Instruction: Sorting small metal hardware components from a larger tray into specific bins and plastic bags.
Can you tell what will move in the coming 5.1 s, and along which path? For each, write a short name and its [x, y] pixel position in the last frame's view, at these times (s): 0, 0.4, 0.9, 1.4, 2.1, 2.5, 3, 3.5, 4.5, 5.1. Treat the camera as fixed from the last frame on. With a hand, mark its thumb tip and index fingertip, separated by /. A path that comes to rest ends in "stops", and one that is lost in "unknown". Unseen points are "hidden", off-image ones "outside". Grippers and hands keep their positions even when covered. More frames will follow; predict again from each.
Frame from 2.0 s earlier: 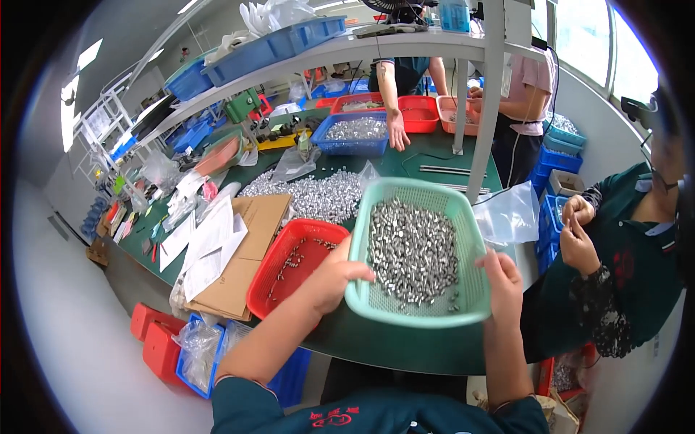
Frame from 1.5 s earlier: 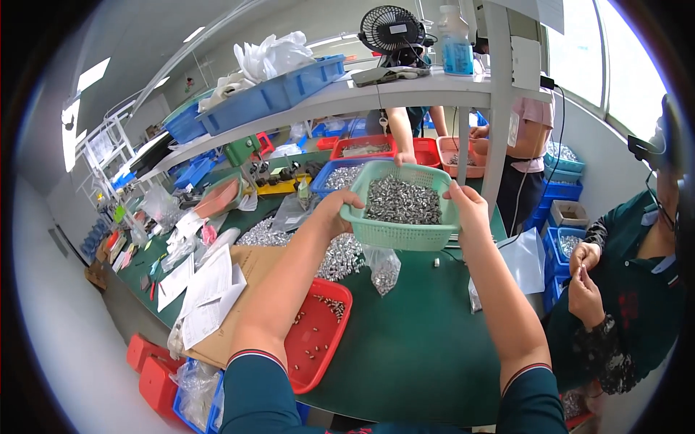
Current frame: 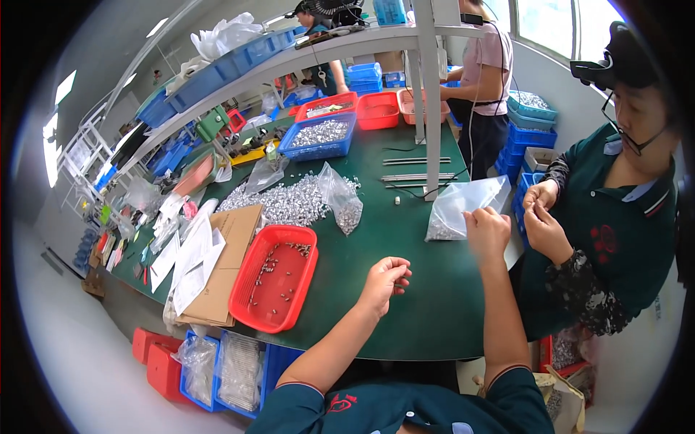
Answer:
large translucent plastic bag of metal parts: [465, 208] [473, 247] [444, 239] [425, 243] [383, 247] [383, 257] [428, 235] [440, 224] [432, 229] [432, 229]
handful of small metal parts: hidden hidden hidden hidden hidden hidden [412, 236] [423, 211] [375, 272] [348, 328]
thin metal pin tool: hidden hidden [501, 252] [461, 213] hidden hidden hidden hidden hidden [372, 315]
left hand: [404, 266]/[408, 266] [448, 228]/[453, 222] [456, 239]/[452, 235] [449, 236]/[444, 232] [397, 214]/[402, 214] [384, 228]/[393, 227] [409, 220]/[411, 217] [414, 199]/[418, 203] [376, 249]/[379, 259] [345, 301]/[351, 322]
right hand: [467, 214]/[475, 221] [427, 280]/[436, 277] [506, 260]/[496, 261] [466, 217]/[467, 223] [391, 196]/[399, 197] [367, 197]/[376, 198] [467, 195]/[469, 201] [470, 199]/[474, 207] [478, 196]/[479, 201] [383, 315]/[386, 316]

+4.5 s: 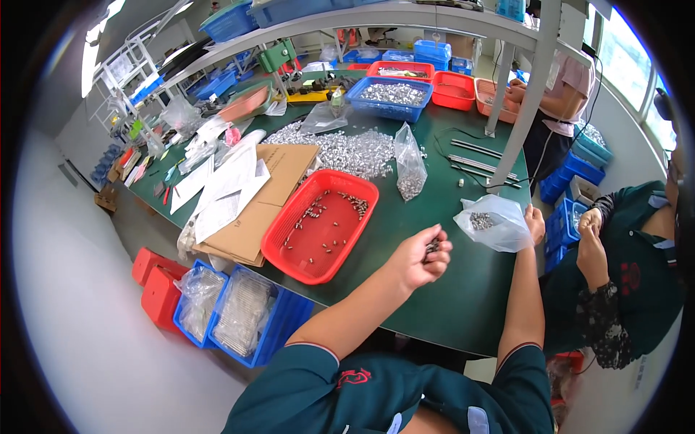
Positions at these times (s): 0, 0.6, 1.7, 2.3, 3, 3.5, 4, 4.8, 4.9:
red plastic basket with a few metal parts: [320, 226] [320, 226] [320, 226] [320, 226] [326, 197] [338, 188] [330, 228] [335, 213] [337, 214]
handful of small metal parts: [431, 248] [387, 299] [392, 321] [334, 327] [341, 336] [347, 331] [354, 329] [274, 313] [255, 286]
thin metal pin tool: hidden [418, 292] hidden [353, 309] [360, 317] [365, 313] [372, 312] [278, 285] [257, 255]
left hand: [439, 226]/[440, 237] [390, 270]/[392, 293] [401, 297]/[397, 312] [343, 304]/[344, 321] [349, 316]/[349, 329] [355, 311]/[355, 324] [364, 308]/[363, 322] [267, 286]/[275, 303] [244, 256]/[252, 272]
right hand: [530, 205]/[528, 210] [430, 294]/[432, 296] [407, 309]/[413, 311] [345, 242]/[361, 237] [362, 232]/[355, 230] [369, 225]/[360, 227] [368, 253]/[361, 250] [356, 186]/[361, 190] [332, 164]/[339, 167]

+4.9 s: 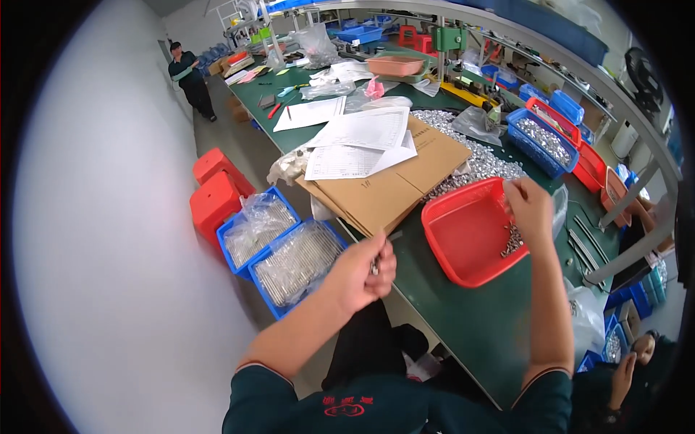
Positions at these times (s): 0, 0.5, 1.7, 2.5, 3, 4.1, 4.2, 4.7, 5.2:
peach plastic mesh basket: [395, 66] [395, 66] [435, 94] [525, 334] [543, 337] stops
handful of small metal parts: [375, 267] hidden [404, 173] [425, 254] [518, 337] [530, 327] [528, 332] [527, 350] [524, 351]
thin metal pin tool: [395, 235] hidden hidden hidden hidden [559, 345] [558, 344] [547, 349] [545, 347]
left hand: [379, 229]/[380, 251] [424, 157]/[421, 166] [416, 160]/[411, 168] [438, 216]/[438, 239] [533, 311]/[526, 334] [542, 307]/[536, 331] [542, 313]/[536, 335] [542, 325]/[530, 355] [541, 328]/[531, 355]
right hand: [506, 187]/[506, 191] [445, 77]/[448, 77] [490, 124]/[492, 106] [544, 394]/[549, 388] [574, 386]/[583, 374] [564, 351]/[566, 352] [561, 350]/[565, 351] [553, 352]/[553, 353] [548, 353]/[548, 353]

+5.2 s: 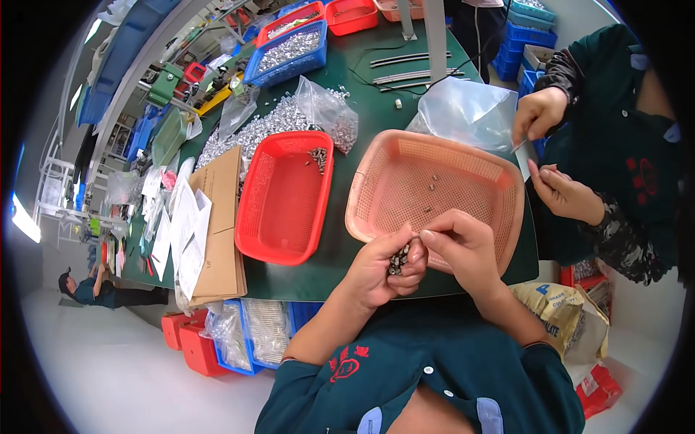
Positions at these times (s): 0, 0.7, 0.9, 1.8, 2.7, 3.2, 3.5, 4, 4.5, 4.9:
handful of small metal parts: [399, 259] [397, 245] [399, 244] [402, 253] [400, 255] [405, 259] [400, 251] [393, 256] stops
thin metal pin tool: [418, 233] [424, 231] [415, 234] [427, 230] [424, 229] [433, 221] [438, 217] [426, 229] [425, 233] [424, 238]
left hand: [398, 219]/[409, 256] [399, 220]/[412, 234] [398, 218]/[414, 230] [404, 218]/[416, 243] [399, 219]/[414, 247] [407, 222]/[419, 254] [399, 221]/[421, 238] [403, 236]/[425, 220] stops
right hand: [429, 233]/[431, 232] [435, 232]/[441, 227] [428, 237]/[434, 231] [440, 233]/[446, 229] [437, 227]/[444, 227] [431, 230]/[433, 232] [449, 212]/[451, 215] [439, 227]/[440, 227] [437, 230]/[441, 230] [435, 237]/[441, 234]

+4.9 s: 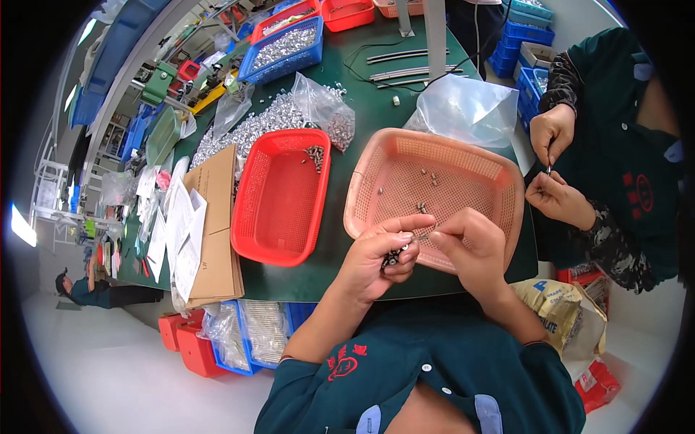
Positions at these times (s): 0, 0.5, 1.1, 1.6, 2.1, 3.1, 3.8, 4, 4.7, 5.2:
thin metal pin tool: [425, 238] [424, 228] [432, 224] [419, 223] [424, 219] [416, 228] [420, 220] [423, 219] [438, 220] [419, 227]
left hand: [407, 236]/[429, 219] [399, 218]/[421, 219] [402, 221]/[427, 218] [396, 222]/[421, 210] [394, 212]/[423, 211] [390, 207]/[410, 246] [396, 211]/[413, 254] [405, 221]/[411, 252] [396, 212]/[416, 235] [405, 226]/[425, 219]
right hand: [436, 237]/[442, 234] [438, 221]/[438, 225] [446, 220]/[448, 223] [431, 227]/[435, 225] [437, 214]/[438, 218] [430, 229]/[438, 227] [430, 219]/[434, 222] [432, 218]/[435, 221] [447, 212]/[450, 215] [430, 223]/[436, 225]

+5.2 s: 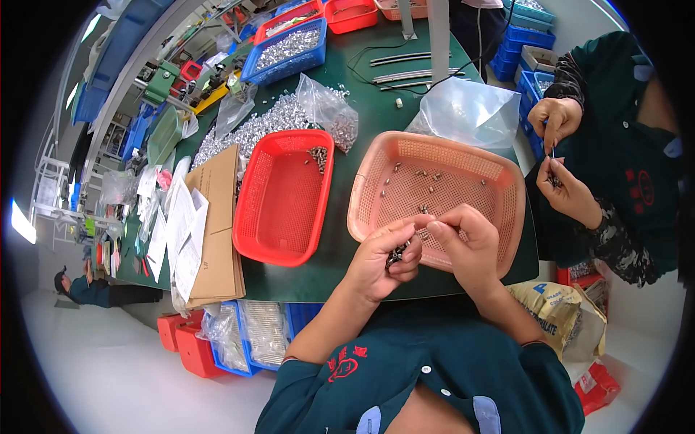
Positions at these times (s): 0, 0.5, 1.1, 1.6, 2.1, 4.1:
left hand: [408, 227]/[428, 220] [411, 223]/[432, 214] [401, 221]/[419, 218] [398, 214]/[415, 216] [403, 220]/[419, 213] [406, 228]/[427, 221]
right hand: [434, 224]/[440, 226] [425, 229]/[427, 233] [448, 218]/[456, 219] [428, 227]/[433, 227] [431, 231]/[438, 226] [439, 224]/[445, 227]

